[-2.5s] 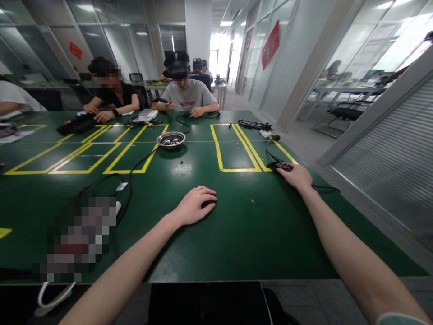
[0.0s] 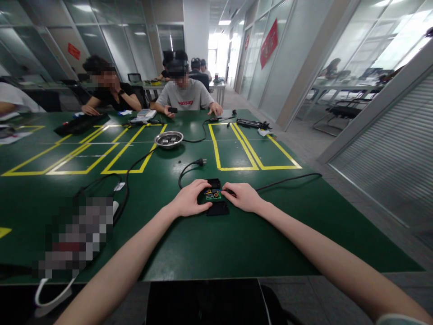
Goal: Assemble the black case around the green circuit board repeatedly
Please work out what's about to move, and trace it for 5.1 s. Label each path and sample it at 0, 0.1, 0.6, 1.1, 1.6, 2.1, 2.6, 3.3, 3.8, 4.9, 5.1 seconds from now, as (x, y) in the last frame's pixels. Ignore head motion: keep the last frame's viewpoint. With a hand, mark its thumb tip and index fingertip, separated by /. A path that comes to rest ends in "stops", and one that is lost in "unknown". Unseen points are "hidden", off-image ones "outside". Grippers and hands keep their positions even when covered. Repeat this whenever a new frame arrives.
black case top half: (214, 183) (214, 183) (214, 183) (214, 183) (214, 183) (214, 183) (214, 183) (214, 183) (213, 183) (214, 190) (215, 193)
black case bottom half: (218, 209) (218, 209) (218, 209) (218, 209) (218, 209) (216, 202) (213, 197) stops
left hand: (209, 204)/(213, 189) (210, 204)/(213, 188) (205, 198)/(205, 198) (203, 203)/(203, 205) (201, 202)/(202, 204) (203, 201)/(204, 204) (203, 195)/(203, 198) (200, 188)/(201, 186) (202, 187)/(203, 183) (200, 185)/(202, 187) (202, 187)/(203, 189)
right hand: (222, 193)/(222, 194) (221, 193)/(222, 194) (226, 194)/(227, 198) (223, 200)/(224, 202) (222, 200)/(221, 199) (224, 201)/(223, 202) (226, 195)/(221, 193) (224, 188)/(222, 187) (221, 187)/(221, 183) (222, 192)/(219, 191) (221, 195)/(217, 189)

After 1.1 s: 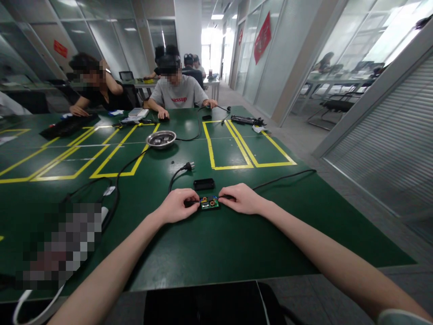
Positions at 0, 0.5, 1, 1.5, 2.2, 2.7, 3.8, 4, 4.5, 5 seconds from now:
black case top half: (204, 184) (204, 184) (204, 184) (204, 184) (204, 184) (205, 185) (204, 193) (206, 196) (208, 198) (210, 195)
black case bottom half: (210, 207) (210, 207) (208, 205) (207, 198) (207, 199) (207, 199) (207, 199) (207, 199) (210, 201) (212, 199)
left hand: (198, 204)/(197, 206) (195, 203)/(197, 205) (197, 202)/(198, 206) (197, 196)/(197, 199) (194, 189)/(196, 187) (196, 188)/(197, 183) (194, 186)/(196, 188) (196, 188)/(197, 189) (205, 201)/(201, 196) (205, 201)/(206, 192)
right hand: (218, 201)/(220, 202) (217, 200)/(216, 199) (218, 201)/(218, 202) (221, 195)/(215, 193) (219, 187)/(217, 187) (216, 187)/(216, 182) (217, 192)/(214, 191) (215, 195)/(212, 189) (216, 202)/(211, 189) (216, 201)/(217, 196)

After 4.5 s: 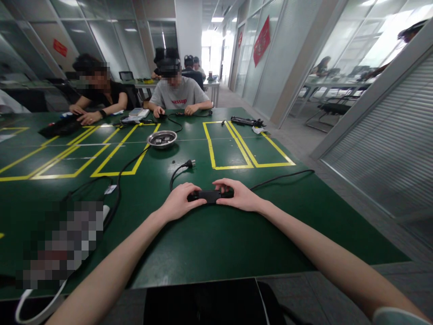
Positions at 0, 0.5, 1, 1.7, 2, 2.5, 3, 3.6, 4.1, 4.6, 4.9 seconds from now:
green circuit board with black power cord: (210, 198) (213, 196) (213, 196) (211, 195) (208, 196) (216, 194) (256, 154) (269, 161) (275, 160) (277, 160) (281, 161)
black case top half: (210, 196) (213, 194) (212, 194) (211, 193) (207, 195) (215, 192) (253, 152) (268, 159) (273, 159) (275, 157) (249, 160)
black case bottom half: (210, 200) (213, 198) (213, 198) (211, 197) (208, 200) (216, 198) (255, 156) (269, 163) (274, 161) stops
left hand: (206, 201)/(202, 195) (206, 200)/(207, 192) (208, 201)/(209, 193) (209, 199)/(209, 192) (211, 206)/(213, 184) (210, 201)/(214, 187) (204, 198)/(208, 186) (204, 202)/(207, 197) stops
right hand: (216, 202)/(212, 189) (216, 200)/(217, 195) (213, 202)/(210, 194) (213, 201)/(209, 191) (214, 197)/(208, 190) (215, 203)/(210, 190) (253, 156)/(256, 156) (266, 163)/(270, 159) (273, 161)/(279, 156) stops

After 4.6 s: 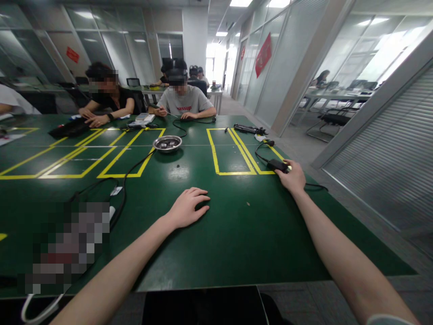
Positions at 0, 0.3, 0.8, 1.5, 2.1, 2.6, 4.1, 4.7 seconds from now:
green circuit board with black power cord: (279, 167) (283, 168) (285, 166) (278, 164) (259, 160) (219, 184) (213, 195) (211, 197)
black case top half: (279, 164) (254, 166) (254, 166) (254, 166) (251, 166) (211, 199) (204, 204) (205, 186)
black case bottom half: (278, 169) (277, 170) (277, 168) (276, 166) (258, 162) (218, 185) (213, 227) (207, 208)
left hand: (207, 207)/(210, 202) (208, 207)/(211, 202) (208, 207)/(211, 202) (207, 207)/(211, 202) (207, 207)/(211, 202) (207, 205)/(209, 190) (201, 197)/(205, 197) (198, 193)/(201, 195)
right hand: (277, 169)/(282, 162) (278, 168)/(281, 165) (283, 165)/(284, 162) (267, 163)/(276, 162) (249, 159)/(257, 159) (211, 188)/(213, 178) (209, 227)/(198, 220) (207, 180)/(204, 181)

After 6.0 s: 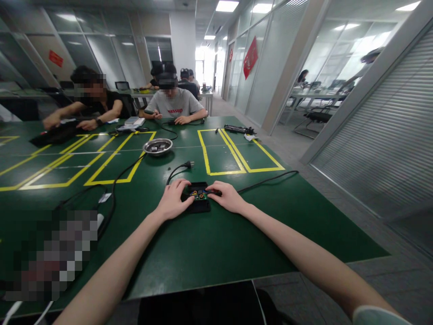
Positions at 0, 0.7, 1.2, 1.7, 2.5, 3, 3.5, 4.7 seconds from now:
green circuit board with black power cord: (199, 194) (197, 206) (198, 203) (199, 203) (199, 204) (199, 204) (202, 205) (203, 197)
black case top half: (199, 185) (199, 185) (199, 185) (199, 185) (198, 192) (199, 198) (201, 202) (203, 196)
left hand: (191, 197)/(191, 189) (184, 206)/(182, 206) (186, 204)/(185, 205) (186, 204)/(184, 207) (190, 197)/(191, 190) (187, 203)/(191, 200) (192, 207)/(198, 199) (199, 206)/(205, 190)
right hand: (209, 196)/(205, 193) (209, 202)/(209, 204) (210, 199)/(212, 202) (209, 197)/(214, 202) (207, 195)/(204, 189) (208, 203)/(206, 197) (208, 210)/(203, 198) (209, 193)/(207, 194)

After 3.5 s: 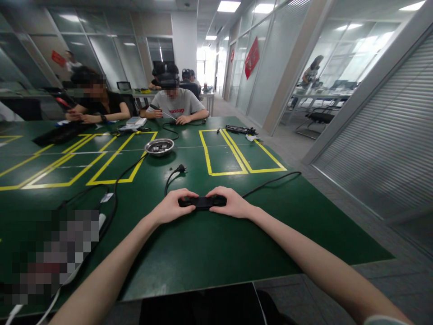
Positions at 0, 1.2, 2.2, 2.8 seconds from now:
green circuit board with black power cord: (203, 205) (204, 198) (209, 199) (221, 182)
black case top half: (203, 202) (205, 196) (209, 198) (221, 181)
black case bottom half: (203, 208) (204, 200) (209, 202) (221, 184)
left hand: (194, 207)/(199, 199) (201, 206)/(206, 190) (204, 203)/(206, 193) (198, 200)/(202, 185)
right hand: (210, 210)/(204, 198) (210, 193)/(208, 194) (210, 206)/(205, 196) (223, 186)/(221, 179)

